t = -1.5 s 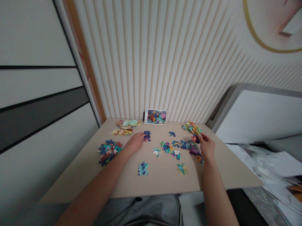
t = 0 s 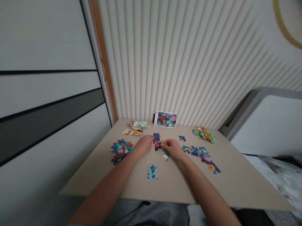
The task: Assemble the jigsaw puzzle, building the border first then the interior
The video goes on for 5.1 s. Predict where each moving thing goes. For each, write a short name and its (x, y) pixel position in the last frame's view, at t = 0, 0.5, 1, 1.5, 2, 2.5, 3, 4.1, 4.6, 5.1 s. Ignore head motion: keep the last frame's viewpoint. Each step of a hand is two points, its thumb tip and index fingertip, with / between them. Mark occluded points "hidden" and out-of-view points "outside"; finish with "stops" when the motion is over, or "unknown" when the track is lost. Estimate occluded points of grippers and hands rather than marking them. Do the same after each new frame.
pink and purple puzzle piece: hidden hidden hidden hidden hidden hidden hidden (211, 153) (210, 146) (208, 145)
right hand: (161, 144)/(162, 147) (158, 149)/(158, 146) (158, 150)/(157, 146) (158, 150)/(157, 146) (180, 140)/(178, 140) (191, 137)/(189, 139) (213, 136)/(212, 137) (210, 151)/(210, 150) (212, 147)/(213, 148) (210, 147)/(210, 147)

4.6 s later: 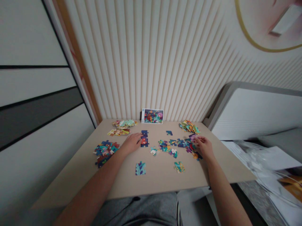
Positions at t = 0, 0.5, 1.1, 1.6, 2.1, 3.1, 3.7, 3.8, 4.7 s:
pink and purple puzzle piece: (194, 137) (192, 136) (191, 137) (191, 136) (191, 138) (190, 138) (190, 138) (190, 138) (182, 145)
right hand: (195, 138)/(197, 138) (193, 138)/(194, 138) (193, 138)/(193, 137) (192, 138)/(193, 137) (193, 139)/(192, 137) (192, 139)/(192, 137) (192, 139)/(192, 137) (192, 139)/(192, 137) (185, 144)/(183, 141)

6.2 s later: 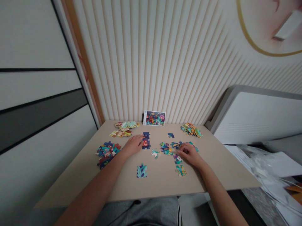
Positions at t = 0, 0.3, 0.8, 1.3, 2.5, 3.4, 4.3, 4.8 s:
pink and purple puzzle piece: hidden hidden hidden hidden (184, 147) (186, 149) (206, 148) (207, 148)
green, blue and purple puzzle piece: (164, 146) (164, 146) (173, 135) (181, 133) (160, 147) (156, 145) stops
left hand: (143, 142)/(146, 138) (143, 142)/(146, 138) (143, 142)/(146, 138) (143, 142)/(146, 138) (157, 152)/(159, 139) (155, 152)/(156, 140) stops
right hand: (178, 152)/(181, 154) (168, 151)/(167, 145) (171, 139)/(172, 133) (181, 133)/(182, 130) (163, 146)/(161, 144) (187, 153)/(185, 147) (206, 148)/(208, 147) (180, 151)/(179, 143)

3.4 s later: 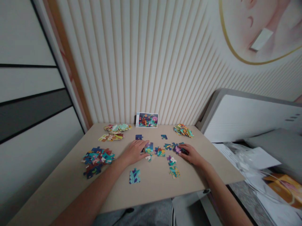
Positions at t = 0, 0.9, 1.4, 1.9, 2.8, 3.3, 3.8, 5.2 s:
pink and purple puzzle piece: (178, 149) (197, 147) stops
green, blue and purple puzzle piece: (149, 148) (149, 148) (149, 148) (148, 148) (145, 142) (145, 142) (133, 133) (138, 143)
orange and teal puzzle piece: (160, 152) (160, 152) (160, 152) (160, 152) (166, 154) hidden hidden (172, 152)
left hand: (148, 155)/(149, 142) (149, 155)/(149, 142) (148, 155)/(149, 142) (148, 154)/(149, 142) (145, 149)/(145, 137) (145, 148)/(145, 137) (136, 139)/(132, 129) (139, 148)/(139, 138)
right hand: (180, 154)/(178, 147) (197, 147)/(199, 146) (173, 152)/(172, 144) (185, 147)/(184, 145) (169, 158)/(167, 152) (182, 147)/(182, 144) (180, 148)/(180, 147) (196, 152)/(199, 149)

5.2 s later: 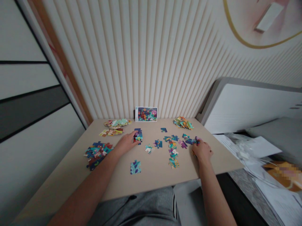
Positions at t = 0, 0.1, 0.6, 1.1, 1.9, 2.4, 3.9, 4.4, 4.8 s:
green, blue and purple puzzle piece: (138, 136) (138, 136) (138, 136) (138, 136) (138, 136) (149, 141) (156, 141) stops
teal puzzle piece with white flower: (173, 153) (173, 153) (173, 153) (173, 153) (178, 149) stops
teal and magenta puzzle piece: hidden hidden hidden hidden hidden hidden (186, 135) (195, 128) (177, 140)
left hand: (140, 142)/(139, 132) (140, 142)/(139, 132) (140, 141)/(139, 132) (140, 142)/(139, 132) (140, 142)/(139, 132) (150, 146)/(149, 135) (169, 182)/(174, 170) (169, 178)/(174, 175) (166, 171)/(174, 165)
right hand: (196, 143)/(198, 141) (195, 143)/(198, 140) (195, 142)/(198, 140) (176, 146)/(174, 141) (179, 145)/(175, 142) (179, 143)/(179, 141) (185, 137)/(187, 134) (197, 127)/(199, 129) (180, 141)/(179, 139)

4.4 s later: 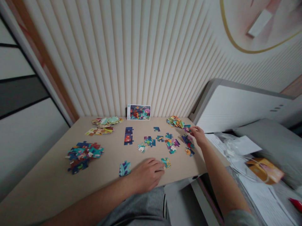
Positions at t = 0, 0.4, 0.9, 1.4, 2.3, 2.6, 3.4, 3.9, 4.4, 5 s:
teal and magenta puzzle piece: (187, 129) (169, 142) (157, 158) (157, 158) (157, 158) (150, 164) (152, 169) (152, 170) stops
red and teal puzzle piece: (190, 145) (193, 146) (196, 146) (199, 147) stops
left hand: (160, 179)/(165, 176) (158, 172)/(166, 166) (156, 171)/(164, 161) (156, 171)/(163, 161) (154, 180)/(157, 170) (153, 179)/(157, 169) (152, 179)/(157, 168) (151, 178)/(154, 168) (151, 176)/(152, 166) (147, 179)/(157, 171)
right hand: (189, 127)/(192, 129) (173, 141)/(172, 139) (187, 143)/(186, 139) (196, 147)/(193, 142) (169, 164)/(165, 155) (166, 171)/(162, 158) (167, 169)/(165, 159) stops

